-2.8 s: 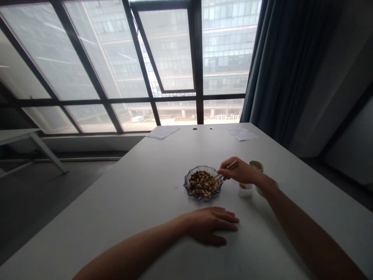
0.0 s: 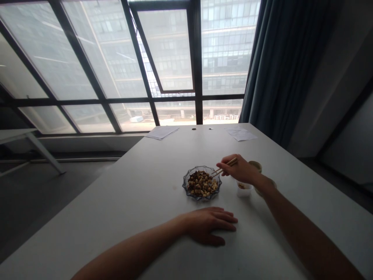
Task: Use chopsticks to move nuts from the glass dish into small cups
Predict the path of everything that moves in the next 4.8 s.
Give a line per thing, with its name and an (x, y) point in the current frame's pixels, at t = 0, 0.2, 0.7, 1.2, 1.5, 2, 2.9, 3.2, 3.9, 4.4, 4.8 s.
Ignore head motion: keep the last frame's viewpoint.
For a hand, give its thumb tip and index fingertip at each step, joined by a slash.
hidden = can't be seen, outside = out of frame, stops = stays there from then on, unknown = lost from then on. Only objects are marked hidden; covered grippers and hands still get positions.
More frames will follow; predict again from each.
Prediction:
pair of wooden chopsticks: (223, 168) (221, 171) (221, 170) (222, 172) (221, 172) (259, 163) (222, 170) (222, 170) (254, 151) (233, 158) (220, 169)
right hand: (215, 164)/(221, 172) (212, 167)/(221, 176) (212, 166)/(221, 175) (214, 168)/(222, 176) (214, 168)/(224, 177) (245, 162)/(251, 170) (213, 164)/(220, 174) (214, 163)/(220, 173) (243, 144)/(247, 151) (225, 152)/(228, 161) (212, 168)/(217, 175)

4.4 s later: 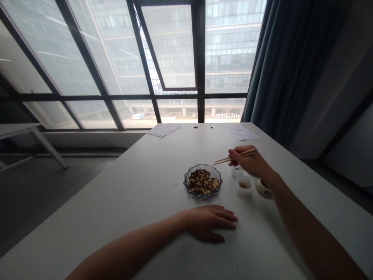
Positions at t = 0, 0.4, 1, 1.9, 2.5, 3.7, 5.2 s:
pair of wooden chopsticks: (235, 157) (221, 168) (221, 168) (241, 156) (223, 171) (273, 151) (236, 160)
right hand: (227, 151)/(230, 160) (213, 166)/(218, 173) (213, 166)/(221, 175) (231, 154)/(234, 163) (215, 171)/(218, 176) (259, 145)/(266, 154) (227, 157)/(233, 168)

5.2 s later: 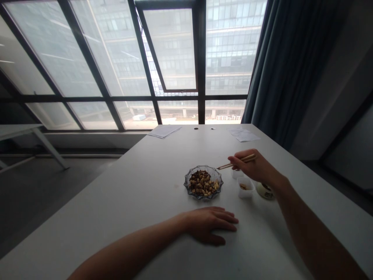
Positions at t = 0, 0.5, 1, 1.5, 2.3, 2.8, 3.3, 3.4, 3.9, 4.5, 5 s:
pair of wooden chopsticks: (237, 162) (252, 154) (224, 169) (222, 170) (254, 154) (223, 171) (222, 171) (222, 171) (225, 172) (233, 164) (251, 153)
right hand: (228, 158)/(234, 169) (241, 150)/(248, 160) (217, 167)/(220, 174) (215, 166)/(224, 176) (242, 149)/(248, 159) (212, 169)/(218, 176) (213, 167)/(220, 177) (214, 166)/(221, 176) (217, 168)/(223, 177) (225, 159)/(229, 169) (240, 148)/(244, 158)

